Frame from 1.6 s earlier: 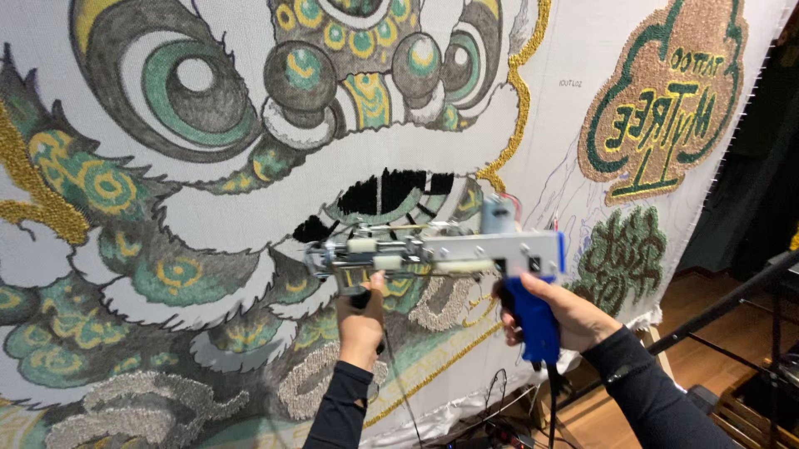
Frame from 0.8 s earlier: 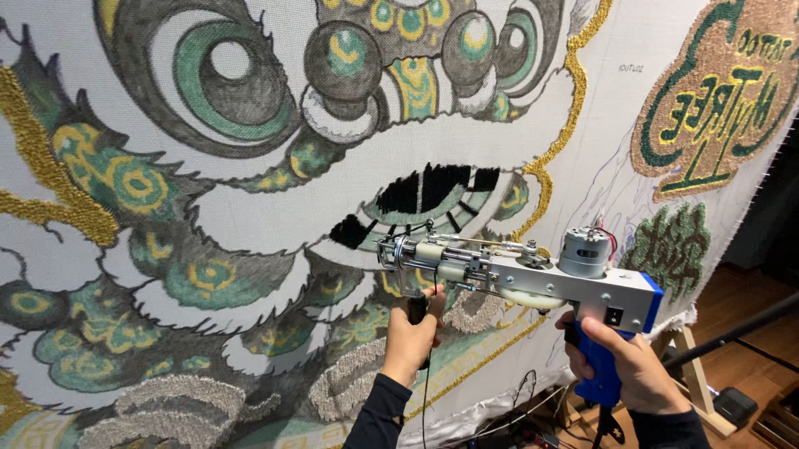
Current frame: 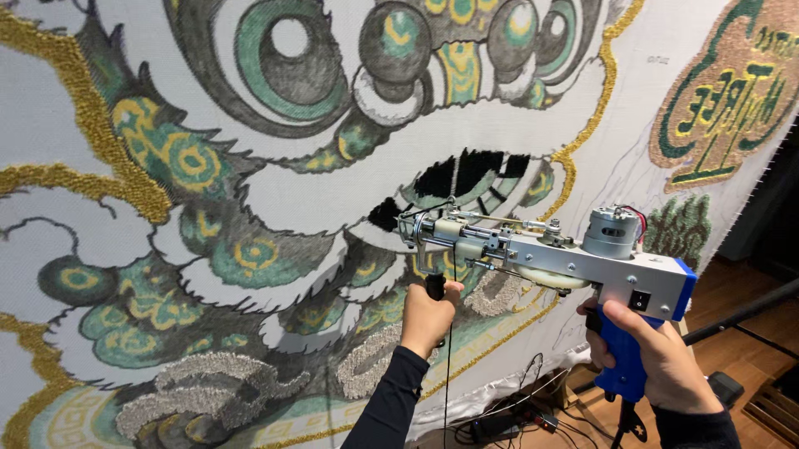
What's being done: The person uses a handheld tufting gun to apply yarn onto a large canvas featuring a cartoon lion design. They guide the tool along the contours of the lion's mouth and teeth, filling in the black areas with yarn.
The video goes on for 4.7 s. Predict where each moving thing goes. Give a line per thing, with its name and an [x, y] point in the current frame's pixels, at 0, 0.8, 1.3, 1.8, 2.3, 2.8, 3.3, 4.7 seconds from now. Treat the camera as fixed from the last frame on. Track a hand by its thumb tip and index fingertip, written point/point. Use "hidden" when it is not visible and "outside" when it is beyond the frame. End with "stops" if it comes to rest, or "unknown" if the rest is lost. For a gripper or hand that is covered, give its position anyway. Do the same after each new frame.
blue and silver tufting gun: [564, 263] [539, 261] [526, 255] [480, 267] [481, 263] [484, 267] [489, 278] [488, 261]
left hand: [455, 283]/[458, 286] [439, 274]/[428, 295] [433, 269]/[419, 288] [414, 258]/[401, 268] [395, 252]/[381, 262] [389, 253]/[380, 264] [407, 257]/[396, 268] [396, 249]/[388, 268]
right hand: [609, 304]/[593, 311] [567, 302]/[554, 310] [550, 299]/[543, 308] [474, 325]/[487, 294] [476, 318]/[472, 328] [472, 315]/[460, 330] [472, 329]/[475, 336] [472, 313]/[470, 327]

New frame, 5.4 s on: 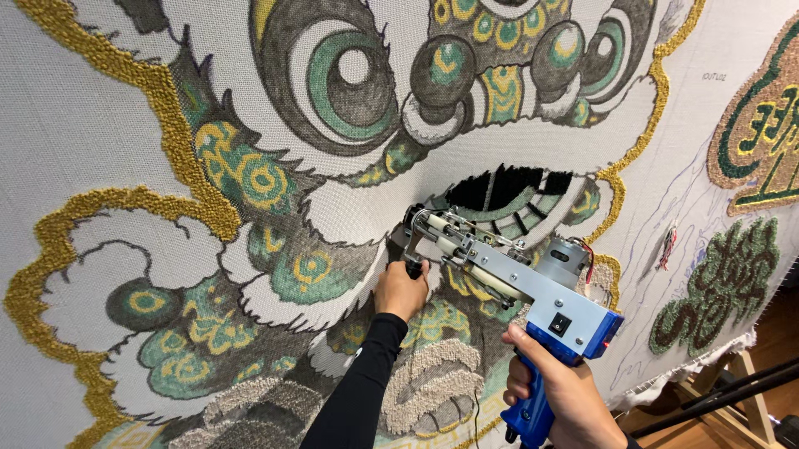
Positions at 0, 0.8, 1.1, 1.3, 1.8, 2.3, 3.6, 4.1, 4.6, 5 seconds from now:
blue and silver tufting gun: [524, 279] [523, 280] [526, 283] [534, 281] [585, 282] [578, 287] [587, 280] [571, 269] [566, 262] [565, 262]
left hand: [426, 263]/[415, 277] [428, 261]/[418, 280] [432, 264]/[422, 284] [448, 276]/[446, 259] [487, 271]/[455, 266] [478, 284]/[478, 284] [485, 285]/[487, 292] [476, 273]/[471, 277] [474, 267]/[471, 274] [476, 266]/[470, 268]
right hand: [515, 328]/[507, 344] [515, 334]/[512, 344] [515, 330]/[518, 343] [537, 334]/[531, 341] [609, 339]/[574, 335] [604, 343]/[568, 336] [615, 330]/[579, 324] [599, 321]/[566, 315] [593, 314]/[560, 308] [591, 313]/[575, 319]

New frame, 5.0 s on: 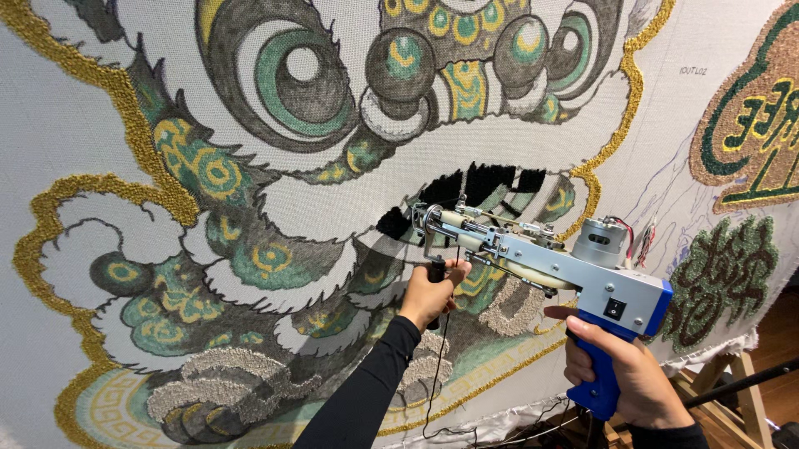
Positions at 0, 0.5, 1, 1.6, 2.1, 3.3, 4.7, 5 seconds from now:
blue and silver tufting gun: [558, 266] [564, 265] [563, 257] [538, 247] [523, 256] [525, 251] [563, 253] [595, 266]
left hand: [468, 266]/[465, 267] [464, 268]/[468, 269] [468, 267]/[467, 274] [460, 253]/[454, 261] [453, 244]/[449, 259] [455, 242]/[454, 245] [478, 254]/[479, 252] [496, 264]/[497, 264]
right hand: [576, 322]/[562, 327] [581, 319]/[581, 338] [581, 313]/[576, 325] [540, 301]/[536, 300] [521, 308]/[527, 320] [521, 309]/[527, 313] [574, 312]/[554, 305] [613, 326]/[608, 336]

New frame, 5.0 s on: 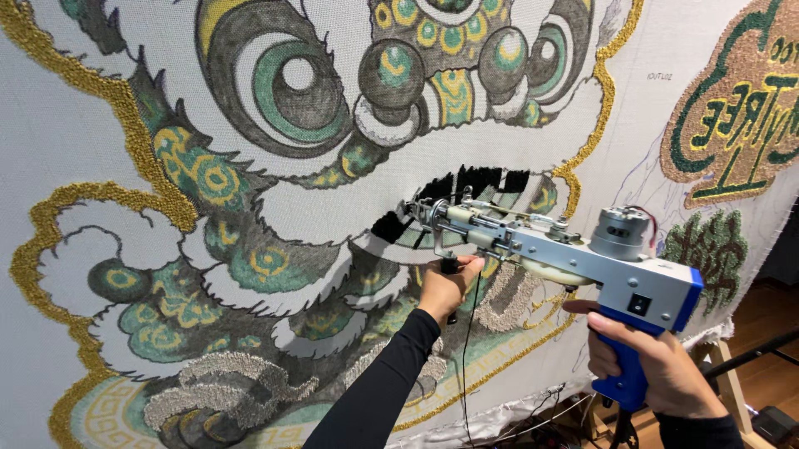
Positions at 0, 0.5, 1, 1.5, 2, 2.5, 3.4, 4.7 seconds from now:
blue and silver tufting gun: [573, 259] [583, 250] [554, 256] [554, 255] [525, 247] [508, 250] [518, 244] [568, 259]
left hand: [481, 262]/[481, 263] [486, 260]/[484, 262] [471, 268]/[469, 272] [470, 267]/[468, 272] [458, 255]/[457, 263] [449, 250]/[445, 247] [450, 243]/[447, 242] [475, 258]/[479, 267]
right hand: [593, 314]/[588, 324] [612, 314]/[617, 334] [571, 313]/[544, 307] [570, 311]/[548, 305] [533, 299]/[535, 305] [511, 301]/[517, 312] [516, 297]/[520, 308] [591, 319]/[594, 337]

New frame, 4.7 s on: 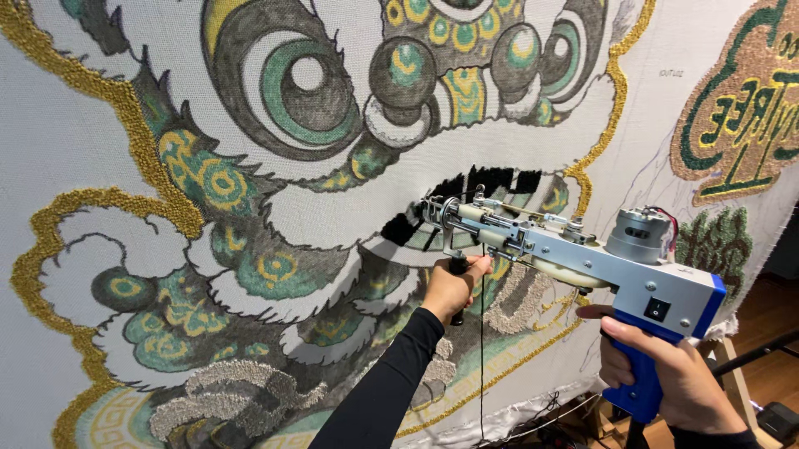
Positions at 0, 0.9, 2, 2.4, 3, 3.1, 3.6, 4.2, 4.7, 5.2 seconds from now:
blue and silver tufting gun: [584, 259] [578, 270] [524, 260] [529, 259] [532, 254] [532, 254] [533, 249] [612, 246] [695, 246] [679, 258]
left hand: [487, 260]/[490, 269] [483, 274]/[485, 273] [458, 254]/[456, 249] [461, 253]/[459, 248] [460, 247]/[459, 246] [460, 250]/[458, 247] [460, 247]/[457, 247] [504, 253]/[508, 261] [559, 244]/[554, 250] [560, 254]/[556, 261]
right hand: [612, 321]/[615, 340] [600, 331]/[573, 324] [528, 316]/[532, 323] [532, 316]/[538, 324] [532, 310]/[541, 318] [531, 309]/[540, 318] [531, 306]/[537, 314] [679, 278]/[602, 294] [773, 294]/[673, 300] [762, 298]/[671, 307]

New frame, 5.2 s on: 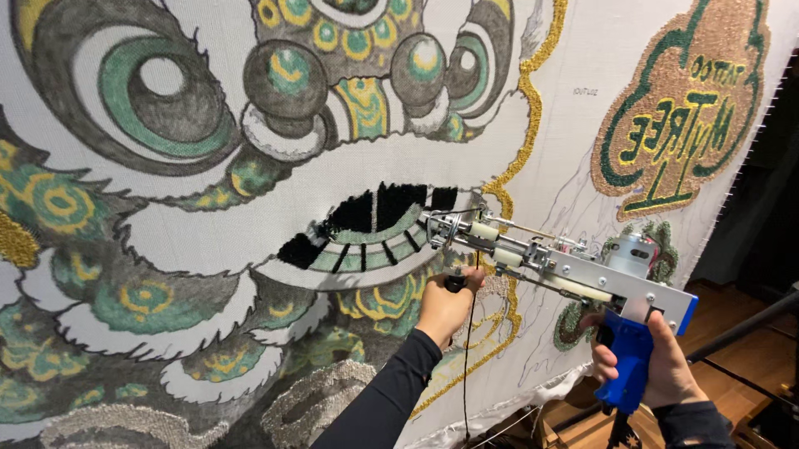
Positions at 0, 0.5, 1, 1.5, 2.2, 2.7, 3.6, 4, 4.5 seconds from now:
blue and silver tufting gun: [591, 276] [562, 275] [555, 281] [549, 278] [540, 277] [544, 281] [544, 281] [543, 281] [538, 275]
left hand: [482, 271]/[482, 278] [458, 285]/[455, 292] [452, 293]/[448, 298] [446, 295]/[437, 305] [447, 292]/[429, 299] stops
right hand: [660, 314]/[587, 323] [618, 309]/[562, 328] [618, 318]/[556, 329] [621, 312]/[550, 333] [610, 308]/[541, 329] [615, 313]/[545, 334] [617, 314]/[546, 335] [615, 315]/[545, 335] [609, 307]/[540, 330]

